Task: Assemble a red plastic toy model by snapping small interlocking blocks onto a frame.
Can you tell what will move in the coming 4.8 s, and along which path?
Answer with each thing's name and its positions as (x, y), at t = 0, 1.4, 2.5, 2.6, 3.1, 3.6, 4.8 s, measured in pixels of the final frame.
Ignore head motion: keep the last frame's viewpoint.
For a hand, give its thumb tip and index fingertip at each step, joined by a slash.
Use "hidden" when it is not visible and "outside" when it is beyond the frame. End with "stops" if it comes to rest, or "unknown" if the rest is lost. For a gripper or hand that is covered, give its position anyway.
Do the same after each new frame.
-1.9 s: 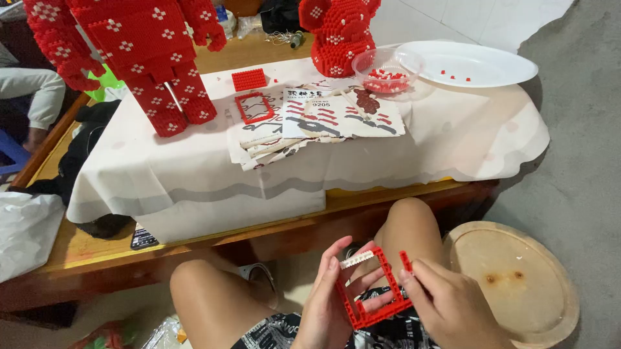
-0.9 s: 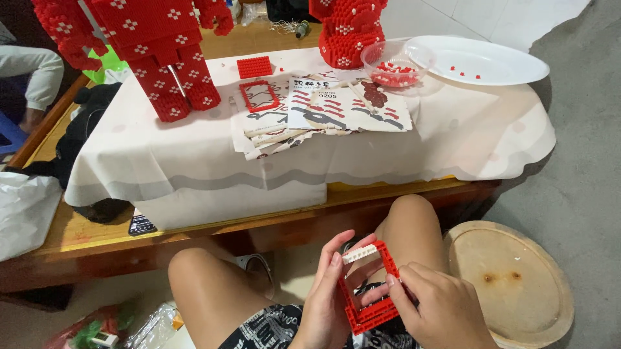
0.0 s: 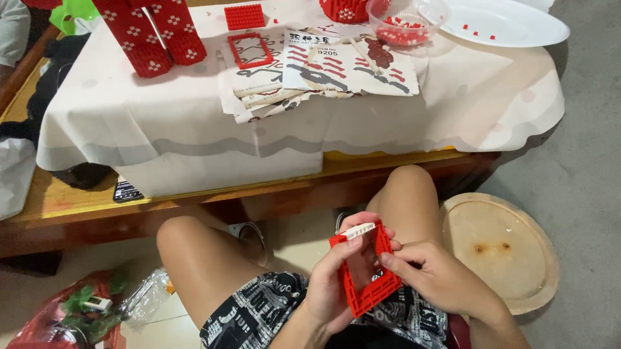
red block frame with white section: (366, 269) (348, 282) hidden hidden hidden (340, 264) (351, 259)
short red block bracket: hidden hidden (439, 308) (441, 308) (467, 293) (332, 48) (326, 38)
left hand: (360, 239)/(373, 220) (345, 257)/(355, 254) (413, 298)/(407, 300) (414, 300)/(409, 302) (417, 304)/(410, 308) (310, 224)/(323, 232) (316, 220)/(330, 207)
right hand: (380, 258)/(396, 281) (336, 319)/(339, 317) (418, 300)/(413, 303) (416, 298)/(421, 308) (443, 281)/(441, 283) (348, 23)/(345, 30) (351, 236)/(357, 224)

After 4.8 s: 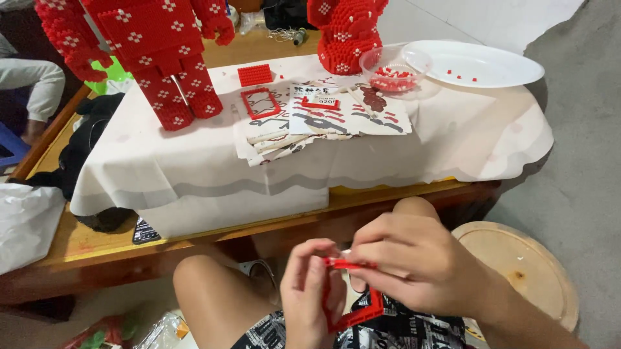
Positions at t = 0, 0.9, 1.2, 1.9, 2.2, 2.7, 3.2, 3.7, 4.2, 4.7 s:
red block frame with white section: (351, 294) (346, 289) (338, 290) (342, 292) (348, 294) (350, 297) (353, 298) (356, 297) (358, 297) (361, 306)
left hand: (320, 259)/(332, 246) (317, 278)/(342, 237) (306, 287)/(330, 238) (326, 292)/(342, 240) (341, 303)/(351, 245) (347, 314)/(353, 249) (363, 316)/(357, 245) (366, 306)/(357, 243) (362, 300)/(374, 248) (381, 320)/(383, 259)
right hand: (349, 272)/(353, 261) (381, 261)/(374, 255) (371, 274)/(376, 269) (375, 271)/(376, 264) (377, 270)/(379, 263) (380, 272)/(382, 266) (380, 273)/(379, 266) (379, 272)/(376, 265) (383, 280)/(360, 269) (387, 288)/(378, 295)

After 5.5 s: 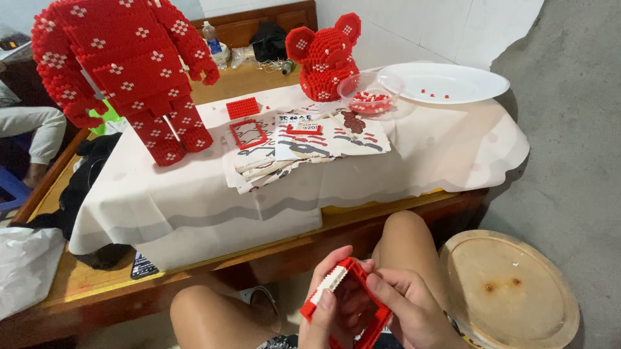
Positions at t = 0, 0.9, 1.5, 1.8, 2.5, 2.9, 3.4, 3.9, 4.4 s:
red block frame with white section: (347, 305) (333, 308) (340, 314) (339, 313) (272, 282) (253, 283) (294, 271) (316, 289) (336, 298)
short red block bracket: (305, 131) (305, 131) (305, 131) (305, 131) (305, 131) (291, 133) (313, 222) (353, 266) (372, 293)
left hand: (331, 291)/(348, 251) (338, 316)/(310, 252) (355, 326)/(323, 261) (353, 325)/(321, 261) (269, 278)/(274, 242) (219, 277)/(251, 240) (287, 253)/(272, 226) (332, 273)/(343, 268) (369, 301)/(368, 293)
right hand: (369, 279)/(354, 290) (379, 294)/(347, 296) (362, 304)/(350, 282) (371, 308)/(350, 284) (344, 194)/(336, 207) (292, 133)/(294, 133) (318, 243)/(315, 228) (351, 288)/(352, 274) (374, 296)/(368, 291)

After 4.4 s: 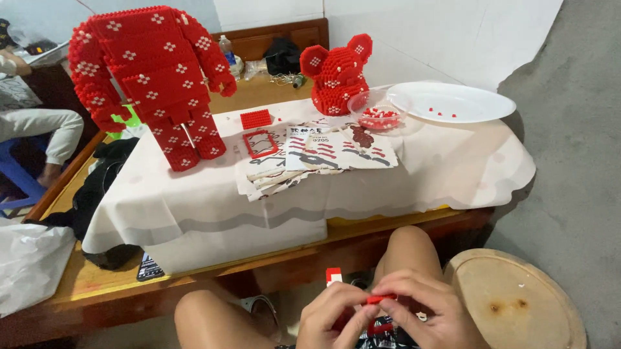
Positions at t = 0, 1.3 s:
red block frame with white section: (344, 302) (333, 315)
short red block bracket: (379, 300) (401, 300)
left hand: (376, 307)/(375, 300) (324, 293)/(333, 301)
right hand: (381, 303)/(375, 298) (400, 307)/(391, 292)

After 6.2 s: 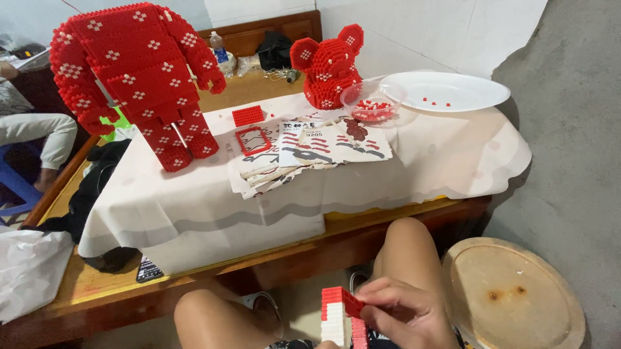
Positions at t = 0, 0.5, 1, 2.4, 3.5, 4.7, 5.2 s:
red block frame with white section: (343, 318) (355, 326) (337, 312) (303, 292) (316, 301) (300, 304) (305, 306)
long red L-shaped block strip: hidden hidden hidden (370, 251) (356, 268) (347, 294) (350, 291)
right hand: (365, 312)/(359, 304) (383, 325)/(356, 312) (385, 296)/(356, 283) (377, 288)/(362, 280) (369, 295)/(357, 299) (361, 316)/(365, 319) (365, 312)/(368, 312)

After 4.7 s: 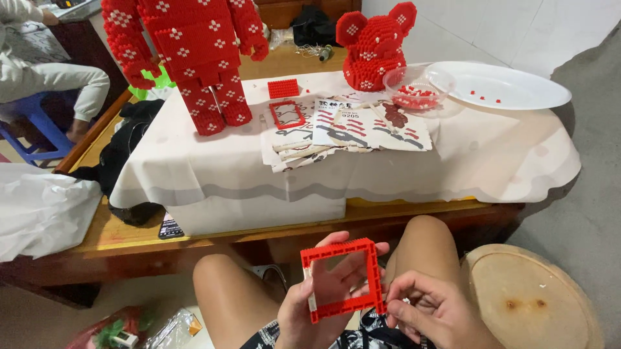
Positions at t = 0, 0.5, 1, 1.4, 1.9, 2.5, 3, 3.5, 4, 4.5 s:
red block frame with white section: (342, 281) (344, 284) (341, 283) (359, 295) (366, 292) (405, 317) (392, 302) (359, 268) (365, 271) (388, 276)
long red L-shaped block strip: (376, 279) (380, 277) (373, 274) (390, 287) (407, 286) (457, 265) (437, 268) (450, 306) (444, 309) (446, 304)
left hand: (313, 280)/(347, 235) (321, 279)/(353, 227) (321, 283)/(350, 230) (350, 309)/(373, 240) (324, 264)/(377, 236) (387, 273)/(395, 263) (417, 290)/(412, 293) (405, 301)/(412, 297) (404, 308)/(410, 306) (418, 314)/(416, 305)
right hand: (389, 303)/(392, 306) (393, 300)/(395, 300) (389, 295)/(386, 291) (396, 280)/(396, 260) (408, 278)/(410, 253) (474, 252)/(474, 221) (453, 262)/(461, 235) (449, 316)/(446, 302) (441, 317)/(446, 303) (430, 313)/(428, 301)

